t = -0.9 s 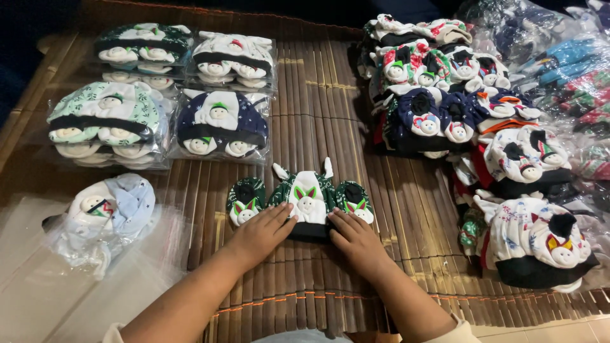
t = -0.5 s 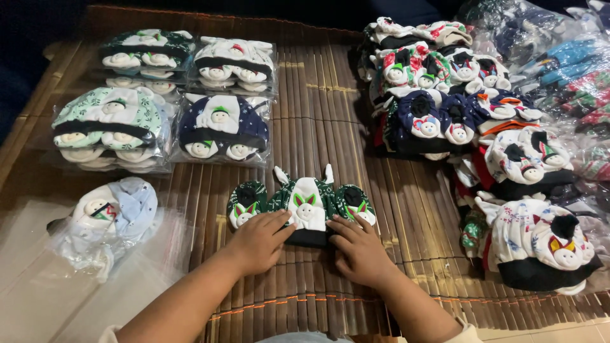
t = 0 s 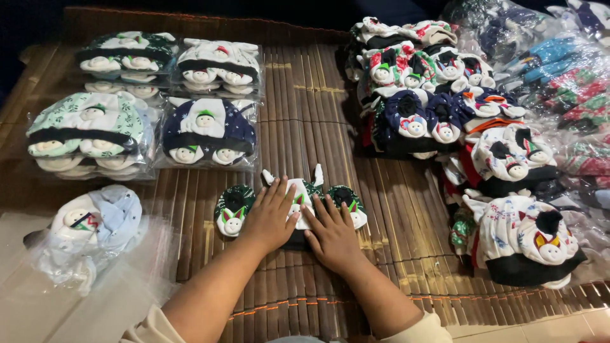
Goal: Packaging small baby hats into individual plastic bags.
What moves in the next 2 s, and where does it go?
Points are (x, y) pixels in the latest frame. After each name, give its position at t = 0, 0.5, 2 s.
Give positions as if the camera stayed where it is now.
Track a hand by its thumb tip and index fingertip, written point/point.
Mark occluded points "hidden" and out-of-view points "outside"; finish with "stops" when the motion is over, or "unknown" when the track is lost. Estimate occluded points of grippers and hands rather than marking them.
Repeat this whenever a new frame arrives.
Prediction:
dark green baby bootie with bunny face: (347, 205) (347, 205) (374, 207)
left hand: (297, 214)/(293, 184) (297, 212)/(290, 183) (314, 221)/(314, 210)
right hand: (306, 231)/(301, 206) (328, 231)/(321, 202) (362, 224)/(377, 209)

